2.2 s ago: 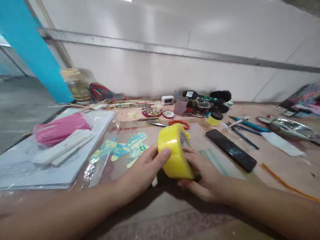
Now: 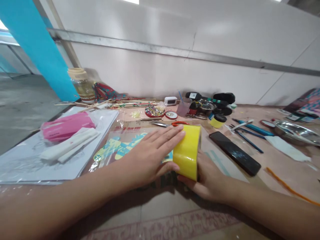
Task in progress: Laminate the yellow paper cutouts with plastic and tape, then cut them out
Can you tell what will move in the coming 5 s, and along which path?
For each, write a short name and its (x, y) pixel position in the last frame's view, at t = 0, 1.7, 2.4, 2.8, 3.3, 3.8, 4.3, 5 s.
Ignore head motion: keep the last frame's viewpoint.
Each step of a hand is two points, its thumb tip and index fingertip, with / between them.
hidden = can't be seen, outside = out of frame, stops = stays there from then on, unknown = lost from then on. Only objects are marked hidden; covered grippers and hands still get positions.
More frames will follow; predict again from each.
yellow tape roll: (187, 151) (184, 146) (187, 165) (181, 155) (179, 159) (183, 157) (183, 154) (183, 163)
right hand: (180, 176)/(177, 165) (179, 169)/(178, 162) (182, 193)/(170, 172) (187, 184)/(175, 171) (183, 187)/(172, 176) (184, 192)/(180, 167) (182, 192)/(179, 162) (181, 202)/(176, 178)

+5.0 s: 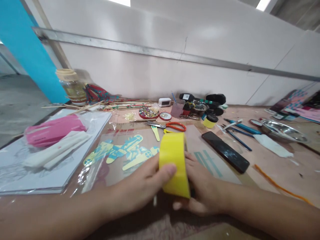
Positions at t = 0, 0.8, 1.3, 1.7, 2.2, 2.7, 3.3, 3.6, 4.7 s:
yellow tape roll: (174, 164) (168, 164) (176, 167) (168, 164) (172, 165) (170, 165) (173, 155) (174, 155) (179, 152)
left hand: (178, 165)/(184, 162) (163, 136)/(169, 144) (185, 173)/(185, 163) unknown
right hand: (173, 203)/(168, 180) (177, 188)/(165, 182) (177, 199)/(170, 189) (177, 190)/(167, 181) (177, 194)/(164, 181) (177, 192)/(167, 181) (171, 186)/(168, 166) (177, 188)/(173, 167) (186, 159)/(171, 155)

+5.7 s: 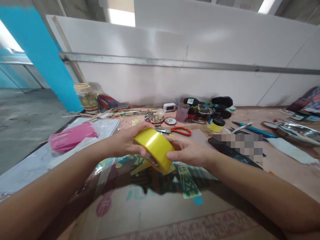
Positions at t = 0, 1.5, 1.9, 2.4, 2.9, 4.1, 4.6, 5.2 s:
yellow tape roll: (154, 151) (153, 139) (151, 137) (161, 156) (164, 158) (169, 167) (168, 169) (167, 153)
left hand: (148, 156)/(154, 133) (147, 140)/(152, 125) (142, 130)/(149, 123) (156, 164)/(164, 133) (171, 177)/(168, 143) (170, 159)/(172, 159) (155, 165)/(164, 166) (166, 166)/(164, 139)
right hand: (165, 156)/(149, 145) (161, 156)/(148, 137) (166, 146)/(159, 132) (160, 146)/(151, 151) (157, 152)/(151, 152) (161, 147)/(173, 155) (158, 156)/(169, 159) (165, 138)/(160, 150)

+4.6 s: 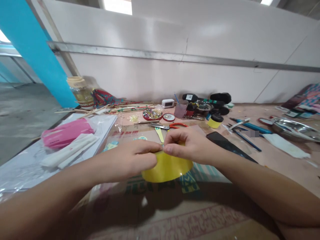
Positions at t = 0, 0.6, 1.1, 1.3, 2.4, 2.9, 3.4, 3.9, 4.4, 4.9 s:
yellow tape roll: (167, 165) (166, 149) (169, 164) (167, 169) (159, 156) (170, 147) (165, 144) (160, 150) stops
left hand: (154, 160)/(163, 161) (165, 161)/(163, 135) (165, 167)/(172, 147) (160, 159)/(168, 152) (166, 143)/(162, 146) (168, 145)/(174, 144) (169, 139)/(170, 143) (155, 161)/(166, 135) (164, 164)/(164, 138) (161, 162)/(165, 139)
right hand: (157, 151)/(168, 155) (164, 133)/(158, 145) (168, 157)/(153, 155) (175, 165)/(156, 161) (179, 153)/(162, 138) (183, 141)/(160, 125) (175, 139)/(157, 122) (167, 171)/(160, 138) (165, 160)/(151, 140) (168, 163)/(154, 141)

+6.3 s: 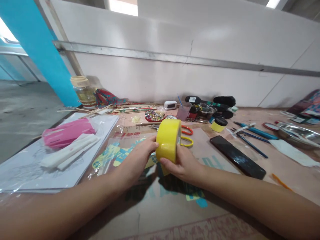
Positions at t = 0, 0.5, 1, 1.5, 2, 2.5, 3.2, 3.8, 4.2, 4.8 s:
yellow tape roll: (169, 141) (169, 141) (169, 142) (169, 141) (168, 142) (164, 141) (163, 148) (167, 155) (167, 148) (169, 133)
left hand: (161, 146)/(173, 140) (161, 137)/(171, 139) (163, 143)/(170, 137) (171, 145)/(173, 139) (168, 153)/(172, 140) (163, 153)/(167, 131) (161, 163)/(165, 140) (169, 163)/(167, 144) (162, 155)/(167, 138) (155, 121)/(151, 119)
right hand: (158, 160)/(159, 153) (159, 161)/(161, 153) (157, 162)/(159, 153) (158, 161)/(161, 154) (156, 165)/(159, 156) (168, 173)/(174, 177) (168, 171)/(163, 136) (168, 173)/(160, 145) (170, 165)/(164, 140) (165, 150)/(173, 124)

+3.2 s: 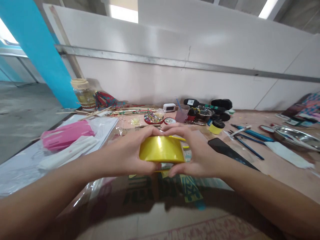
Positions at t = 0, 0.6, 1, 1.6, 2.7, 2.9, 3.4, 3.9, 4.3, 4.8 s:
yellow tape roll: (162, 151) (166, 157) (165, 151) (168, 135) (169, 144) (169, 143) (171, 143) (172, 139) (169, 139) (166, 139)
left hand: (159, 165)/(164, 142) (167, 165)/(166, 146) (161, 157)/(166, 140) (154, 124)/(150, 122) (174, 156)/(173, 143) (173, 157)/(172, 144) (169, 150)/(172, 139) (170, 152)/(168, 146) (164, 146)/(165, 142) (166, 151)/(163, 145)
right hand: (166, 173)/(162, 139) (167, 175)/(158, 147) (168, 167)/(162, 142) (164, 152)/(172, 127) (159, 166)/(158, 156) (160, 165)/(158, 154) (158, 160)/(159, 149) (174, 134)/(164, 137) (169, 142)/(162, 134) (170, 147)/(160, 131)

